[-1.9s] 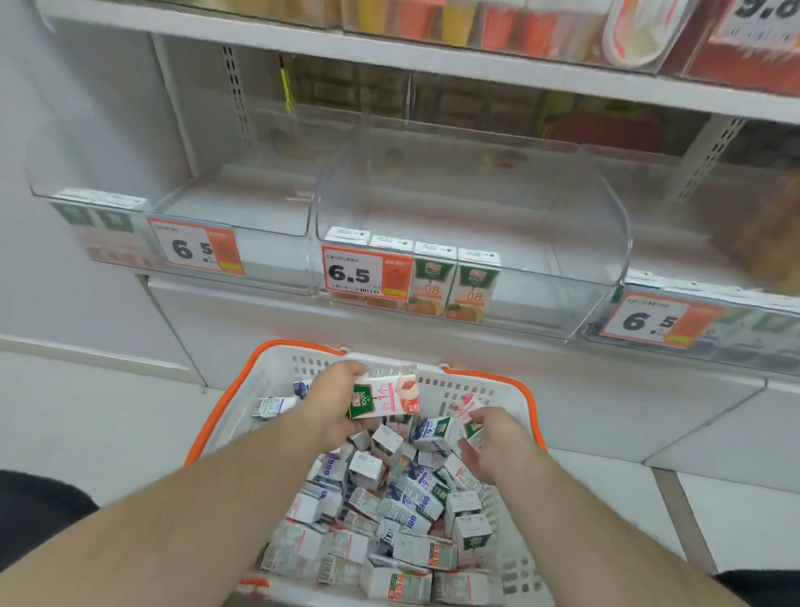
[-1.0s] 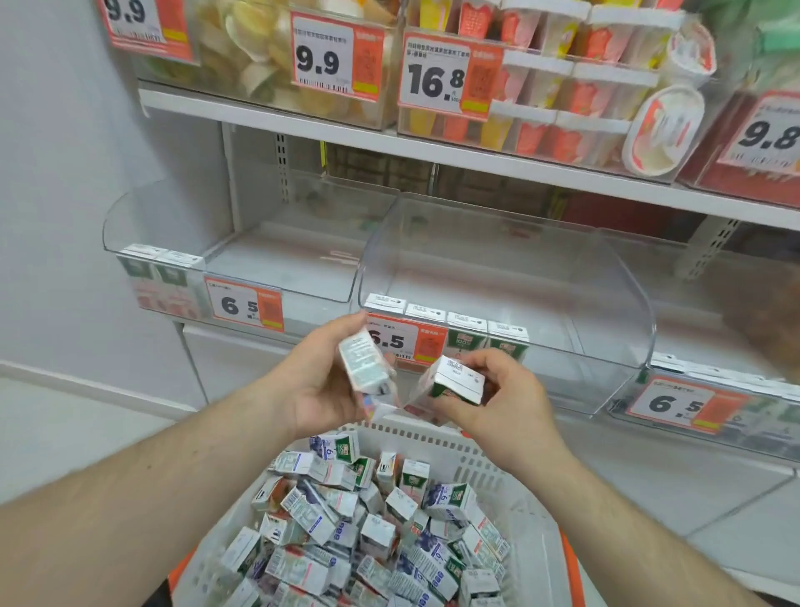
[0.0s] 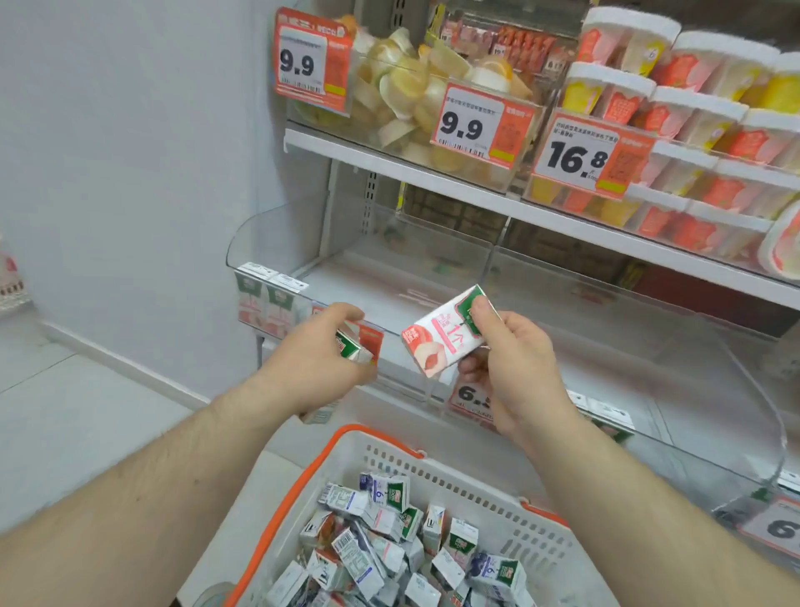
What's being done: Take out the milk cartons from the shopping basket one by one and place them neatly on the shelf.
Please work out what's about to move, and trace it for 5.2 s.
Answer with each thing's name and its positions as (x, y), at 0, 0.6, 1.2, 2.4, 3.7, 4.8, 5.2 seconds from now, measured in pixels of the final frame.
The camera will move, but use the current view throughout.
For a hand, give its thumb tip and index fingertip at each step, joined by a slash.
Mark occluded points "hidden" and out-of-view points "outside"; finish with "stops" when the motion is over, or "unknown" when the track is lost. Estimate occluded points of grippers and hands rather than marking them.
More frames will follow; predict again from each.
pink peach drink carton: (449, 330) (349, 297) (319, 313) (314, 317) stops
pink peach drink carton: (335, 373) (318, 357) (318, 362) (493, 398) (351, 324) (348, 331) (348, 331)
left hand: (378, 366)/(367, 313) (338, 333)/(311, 296) (341, 338)/(327, 299) (501, 439)/(492, 381) (376, 347)/(318, 311) (375, 560)/(386, 528) (387, 592)/(380, 530)
right hand: (474, 304)/(466, 326) (334, 293)/(353, 290) (336, 303)/(328, 315) (514, 398)/(505, 398) (356, 313)/(346, 329) (443, 520)/(437, 534) (450, 605)/(444, 592)

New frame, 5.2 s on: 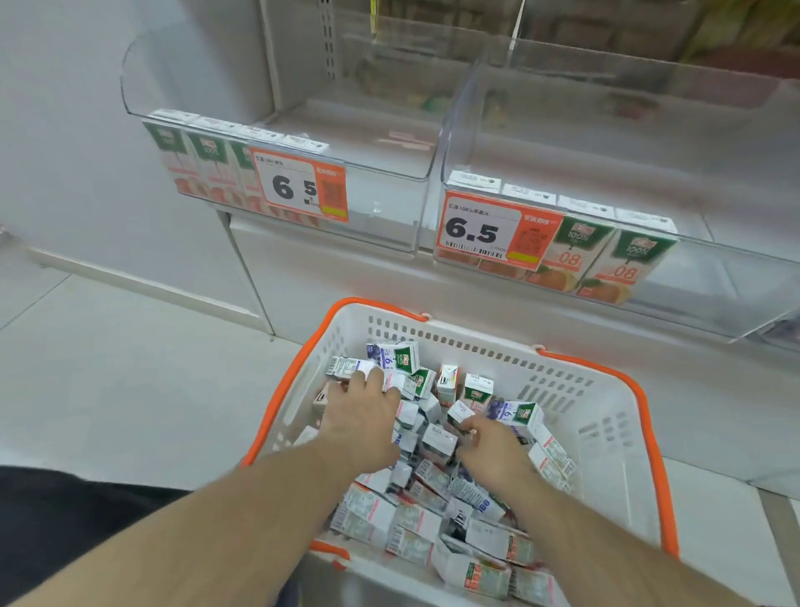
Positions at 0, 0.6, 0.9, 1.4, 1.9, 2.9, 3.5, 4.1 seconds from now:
pink peach drink carton: (460, 419) (453, 429) (495, 392) (516, 314) (454, 202) (331, 80) (339, 180) (347, 176)
purple grape drink carton: hidden (408, 387) (403, 354) (400, 300) (349, 260) (274, 259) (314, 260) (322, 224)
left hand: (398, 441)/(386, 390) (413, 385)/(401, 385) (401, 315)/(426, 352) (384, 246)/(434, 300) (354, 203)/(382, 227) (270, 151)/(268, 182) (309, 152)/(275, 182) (271, 82)/(289, 113)
right hand: (464, 445)/(458, 435) (465, 413)/(466, 395) (504, 361)/(492, 351) (521, 279)/(529, 236) (449, 233)/(499, 89) (334, 68)/(342, 41) (344, 139)/(342, 160) (353, 113)/(323, 78)

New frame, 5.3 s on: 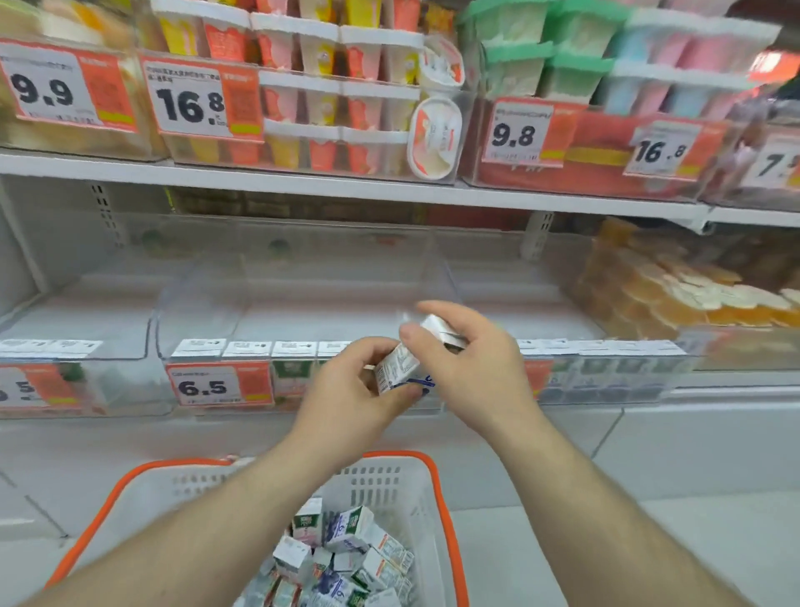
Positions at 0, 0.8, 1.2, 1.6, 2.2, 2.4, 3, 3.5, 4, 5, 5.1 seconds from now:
purple grape drink carton: (419, 357) (477, 323) (472, 334) stops
left hand: (416, 389)/(413, 353) (485, 353)/(457, 305) (485, 353)/(457, 309) (485, 359)/(457, 309) (475, 364)/(450, 305) (473, 362)/(449, 306) (429, 384)/(431, 343) (288, 522)/(294, 492) (292, 579)/(318, 530) (248, 421)/(247, 449) (241, 414)/(239, 451)
right hand: (398, 324)/(409, 300) (458, 316)/(472, 326) (470, 316)/(465, 346) (460, 318)/(456, 347) (476, 285)/(473, 310) (481, 299)/(475, 317) (437, 340)/(435, 320) (360, 510)/(359, 521) outside/(373, 606) (354, 425)/(360, 463) (354, 424)/(356, 465)

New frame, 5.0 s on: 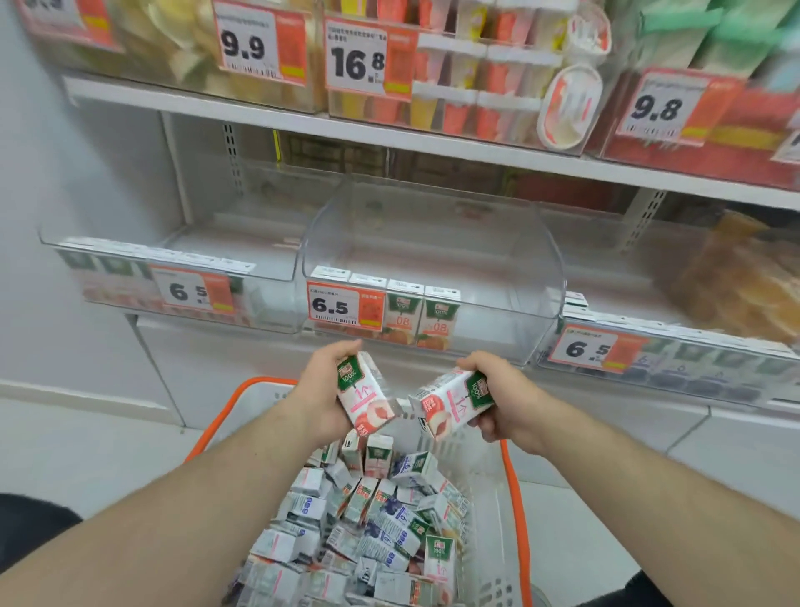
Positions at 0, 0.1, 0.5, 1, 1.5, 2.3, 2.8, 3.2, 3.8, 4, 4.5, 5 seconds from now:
pink peach drink carton: (454, 400) (453, 398) (426, 366) (340, 319) (258, 253) (284, 281) (278, 291) (272, 295) stops
pink peach drink carton: (364, 393) (359, 396) (309, 415) (263, 396) (206, 342) (237, 342) (235, 341) (238, 341) (210, 322) (169, 284) (154, 203) (103, 236)
left hand: (369, 347)/(368, 369) (365, 340)/(363, 369) (366, 380)/(377, 362) (335, 360)/(347, 343) (267, 277)/(273, 258) (234, 265)/(258, 297) (233, 262)/(258, 288) (235, 264)/(261, 289) (182, 237)/(208, 266) (114, 204)/(163, 229) (99, 252)/(91, 264) (167, 252)/(87, 266)
right hand: (457, 367)/(462, 398) (458, 366)/(461, 398) (431, 324)/(432, 370) (306, 297)/(364, 318) (234, 268)/(235, 233) (269, 264)/(278, 265) (224, 257)/(267, 282) (203, 244)/(234, 289) (214, 238)/(204, 244) (182, 292)/(160, 252) (160, 211)/(163, 187) (123, 245)/(124, 248)

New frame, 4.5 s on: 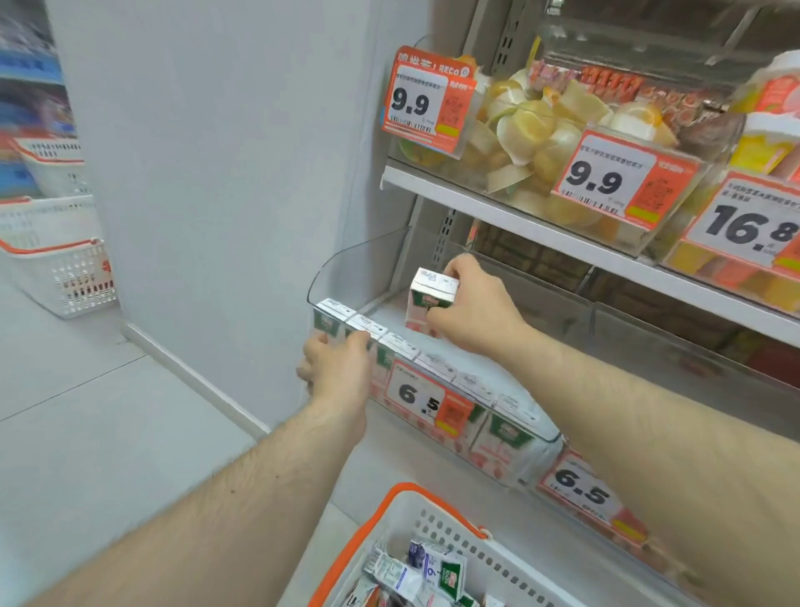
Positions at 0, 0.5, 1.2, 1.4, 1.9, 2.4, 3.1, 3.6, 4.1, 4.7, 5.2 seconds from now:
pink peach drink carton: (430, 302) (349, 302) stops
pink peach drink carton: hidden hidden hidden hidden outside outside outside outside outside (531, 420) (429, 299)
purple grape drink carton: hidden hidden hidden hidden outside outside (436, 594) outside (651, 605) (419, 430) (381, 404)
left hand: (361, 333)/(340, 334) (413, 346)/(329, 329) (414, 340)/(337, 324) (425, 350)/(357, 311) (505, 521)/(517, 510) (413, 583)/(429, 560) (411, 595)/(439, 582) (572, 598)/(584, 579) (587, 490)/(610, 523) (418, 374)/(429, 384) (382, 354)/(386, 368)
right hand: (431, 310)/(443, 286) (362, 315)/(359, 316) (365, 274)/(369, 320) (415, 271)/(409, 295) (540, 523)/(536, 547) outside outside outside outside (530, 382)/(530, 396) (422, 280)/(431, 278)

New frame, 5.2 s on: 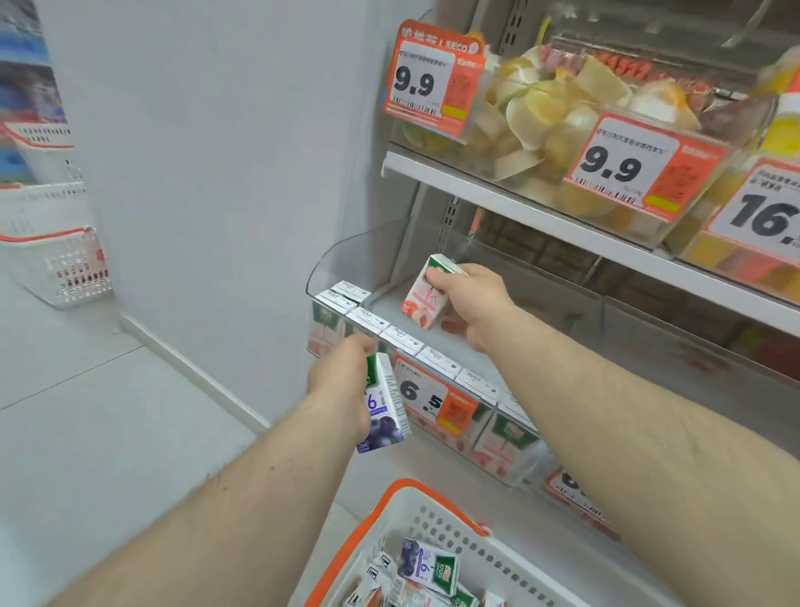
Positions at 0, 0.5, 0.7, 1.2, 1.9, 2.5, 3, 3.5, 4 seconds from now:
pink peach drink carton: (431, 292) (382, 311) (380, 310) (384, 312) (384, 312) hidden hidden hidden hidden
purple grape drink carton: (381, 403) (387, 406) (388, 405) (379, 406) outside outside outside outside hidden
left hand: (383, 349)/(386, 364) (394, 333)/(381, 340) (392, 332)/(381, 341) (376, 328)/(386, 345) (697, 476)/(694, 498) outside outside outside outside
right hand: (424, 272)/(433, 271) (385, 315)/(381, 325) (387, 320)/(377, 332) (419, 289)/(421, 300) (718, 606)/(729, 569) outside outside outside outside

